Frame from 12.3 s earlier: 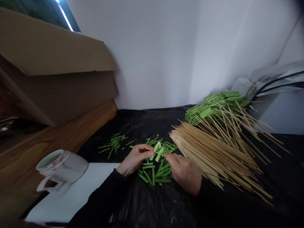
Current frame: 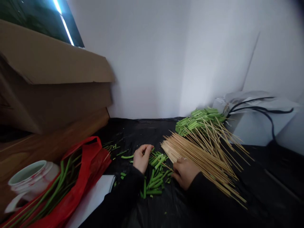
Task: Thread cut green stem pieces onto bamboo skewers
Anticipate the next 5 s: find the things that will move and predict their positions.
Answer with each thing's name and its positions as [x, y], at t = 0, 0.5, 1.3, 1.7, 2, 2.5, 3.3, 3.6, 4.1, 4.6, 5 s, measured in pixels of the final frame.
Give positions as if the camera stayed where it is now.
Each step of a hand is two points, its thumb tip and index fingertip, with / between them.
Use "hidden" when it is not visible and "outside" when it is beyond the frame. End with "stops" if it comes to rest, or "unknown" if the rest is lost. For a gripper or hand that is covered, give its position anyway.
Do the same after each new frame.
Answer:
bamboo skewer with green stem pieces: [166, 167] [163, 153] [165, 159] [165, 159] [165, 161] [174, 155] [167, 158] stops
pale-tipped green stem piece: [155, 154] [154, 149] [155, 149] [158, 151] [160, 156] [171, 154] [165, 158] [165, 158] [167, 156] stops
cut green stem piece: hidden hidden hidden hidden hidden hidden [135, 149] [145, 144] [148, 146] stops
left hand: [152, 144]/[154, 147] [145, 144]/[155, 146] [155, 148]/[157, 150] [159, 152]/[161, 155] [164, 157]/[165, 157] [146, 149]/[147, 150] [133, 151]/[135, 151] [146, 146]/[146, 143] [149, 148]/[150, 146] stops
right hand: [173, 171]/[176, 172] [177, 163]/[176, 167] [175, 165]/[172, 168] [174, 165]/[172, 170] [173, 166]/[171, 170] [183, 160]/[177, 155] [174, 160]/[170, 157] [176, 161]/[170, 155] stops

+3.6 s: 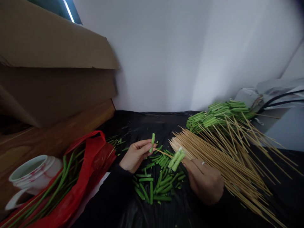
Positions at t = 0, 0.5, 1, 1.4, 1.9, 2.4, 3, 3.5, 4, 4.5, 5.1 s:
bamboo skewer with green stem pieces: [179, 161] [181, 158] [181, 159] [181, 159] [181, 159] [181, 159] [181, 159] [181, 161] [178, 164] [176, 164] [189, 152]
pale-tipped green stem piece: [174, 159] [177, 156] [177, 156] [177, 156] [177, 157] [177, 157] [177, 157] [176, 159] [173, 162] [171, 162] [185, 149]
cut green stem piece: [152, 142] [155, 145] [156, 145] [156, 145] [155, 144] [156, 145] [156, 145] [157, 146] [165, 154] [169, 159] [182, 148]
left hand: [153, 145]/[154, 141] [156, 147]/[157, 144] [157, 148]/[157, 144] [156, 148]/[156, 144] [156, 146]/[156, 145] [157, 147]/[157, 146] [157, 148]/[156, 145] [157, 149]/[156, 147] [164, 156]/[163, 155] [170, 161]/[169, 159] [154, 147]/[154, 146]
right hand: [190, 166]/[182, 158] [191, 163]/[185, 158] [193, 164]/[185, 158] [192, 165]/[185, 158] [191, 165]/[184, 158] [192, 165]/[184, 158] [191, 166]/[184, 158] [192, 167]/[184, 160] [188, 170]/[180, 163] [184, 172]/[176, 164] [196, 158]/[191, 153]

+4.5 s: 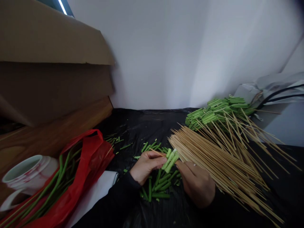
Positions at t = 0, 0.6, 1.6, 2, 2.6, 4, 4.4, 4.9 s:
bamboo skewer with green stem pieces: [174, 162] [187, 149] [179, 157] [179, 157] [179, 158] [178, 160] stops
pale-tipped green stem piece: [170, 160] [183, 147] [176, 155] [176, 155] [176, 156] [175, 159] stops
cut green stem piece: [167, 156] [180, 145] [173, 153] [173, 153] [173, 155] [171, 156] stops
cut green stem piece: hidden hidden [148, 147] [154, 142] [154, 144] [154, 145] [155, 145] [156, 147]
left hand: [168, 159]/[167, 157] [152, 145]/[152, 144] [151, 147]/[152, 148] [156, 147]/[156, 140] [155, 146]/[155, 144] [155, 147]/[154, 145] [156, 148]/[156, 148] [157, 149]/[157, 148]
right hand: [182, 169]/[174, 162] [194, 155]/[189, 151] [188, 163]/[181, 157] [188, 163]/[182, 158] [188, 166]/[181, 159] [187, 167]/[180, 160] [187, 167]/[180, 162] [187, 169]/[179, 164]

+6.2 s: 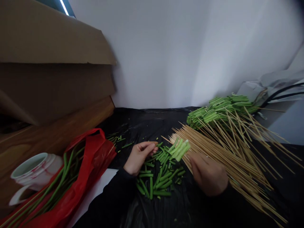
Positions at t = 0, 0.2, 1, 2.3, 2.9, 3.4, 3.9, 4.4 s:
bamboo skewer with green stem pieces: [184, 152] [184, 153] [181, 156] [180, 158] [179, 159] [179, 159] [178, 160] [177, 160]
pale-tipped green stem piece: [181, 150] [181, 151] [178, 154] [176, 156] [175, 157] stops
cut green stem piece: [178, 148] [178, 149] [175, 152] [174, 154] [172, 155] stops
cut green stem piece: [175, 146] [175, 146] [172, 150] [170, 152] [169, 153] stops
cut green stem piece: hidden hidden [149, 144] [151, 142] [154, 144] stops
left hand: [158, 146]/[158, 145] [155, 146]/[156, 144] [149, 143]/[151, 143] [152, 143]/[153, 140] [155, 145]/[157, 143] [156, 146]/[157, 144] [157, 147]/[159, 147] [157, 146]/[157, 146]
right hand: [190, 159]/[185, 156] [192, 158]/[186, 154] [189, 161]/[183, 157] [188, 163]/[182, 158] [188, 165]/[181, 160] [188, 165]/[181, 160] [188, 167]/[180, 162] [185, 166]/[179, 162]

